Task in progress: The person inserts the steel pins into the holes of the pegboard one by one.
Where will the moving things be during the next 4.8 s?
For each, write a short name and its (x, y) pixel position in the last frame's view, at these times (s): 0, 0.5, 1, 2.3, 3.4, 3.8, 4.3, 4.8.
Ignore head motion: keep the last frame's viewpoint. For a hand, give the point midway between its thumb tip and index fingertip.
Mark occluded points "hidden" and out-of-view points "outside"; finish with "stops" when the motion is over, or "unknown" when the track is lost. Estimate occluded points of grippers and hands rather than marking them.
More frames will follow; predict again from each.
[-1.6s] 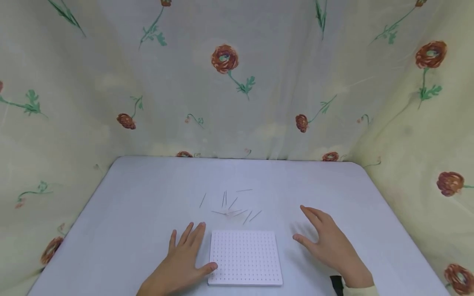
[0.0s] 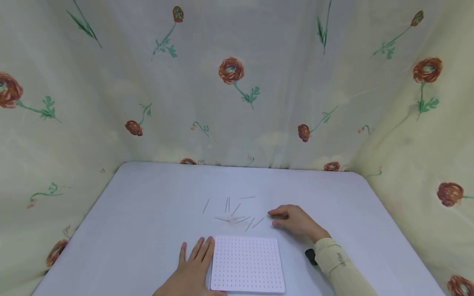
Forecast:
thin steel pin: (258, 223) (258, 223) (258, 223) (261, 207) (263, 205) (252, 211) (240, 225) (233, 234)
right hand: (273, 214) (268, 213) (266, 215) (271, 206) (273, 197) (262, 203) (248, 215) (241, 224)

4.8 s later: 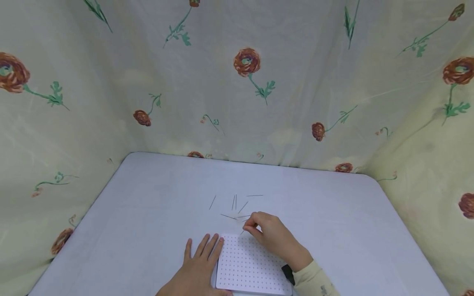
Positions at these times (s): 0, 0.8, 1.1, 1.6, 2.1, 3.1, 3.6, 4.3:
right hand: (250, 224) (247, 228) (248, 228) (248, 231) (245, 231) (268, 203) (280, 195) (278, 188)

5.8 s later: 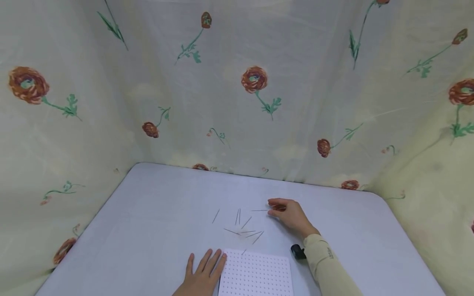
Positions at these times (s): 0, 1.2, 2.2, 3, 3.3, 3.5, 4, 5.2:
thin steel pin: (259, 210) (258, 210) (259, 211) (260, 209) (263, 210) (265, 209) (271, 210) (274, 211)
right hand: (271, 203) (268, 206) (270, 207) (272, 204) (274, 202) (275, 201) (279, 199) (280, 196)

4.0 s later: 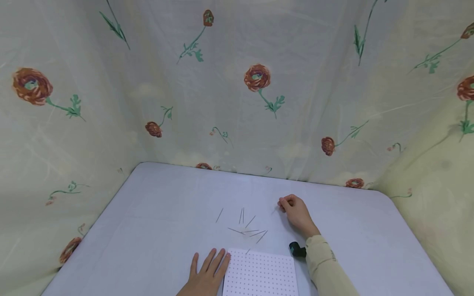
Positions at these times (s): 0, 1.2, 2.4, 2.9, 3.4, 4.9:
thin steel pin: (275, 210) (278, 210) (272, 222) (265, 233) (259, 238) (252, 249)
right hand: (282, 198) (284, 196) (280, 211) (275, 221) (268, 226) (258, 237)

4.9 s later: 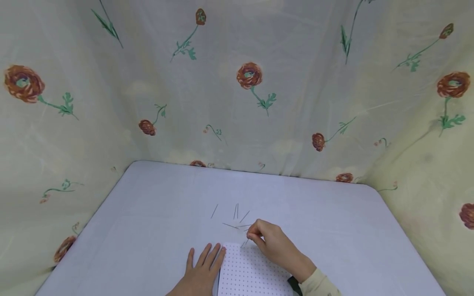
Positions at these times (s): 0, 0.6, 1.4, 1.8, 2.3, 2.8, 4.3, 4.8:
right hand: (252, 230) (251, 232) (251, 233) (251, 233) (250, 235) (260, 225) (265, 223) (263, 223)

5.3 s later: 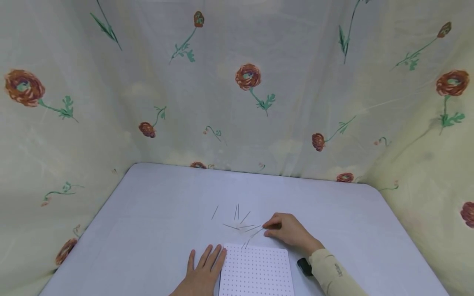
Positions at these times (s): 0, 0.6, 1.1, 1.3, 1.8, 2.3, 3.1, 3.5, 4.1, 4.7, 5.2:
thin steel pin: (257, 233) (257, 233) (257, 233) (256, 233) (256, 232) (255, 232) (254, 234) (255, 233) (257, 230) (263, 218) (270, 217)
right hand: (266, 225) (267, 225) (267, 226) (268, 226) (269, 227) (266, 227) (267, 228) (267, 229) (270, 226) (274, 213) (280, 210)

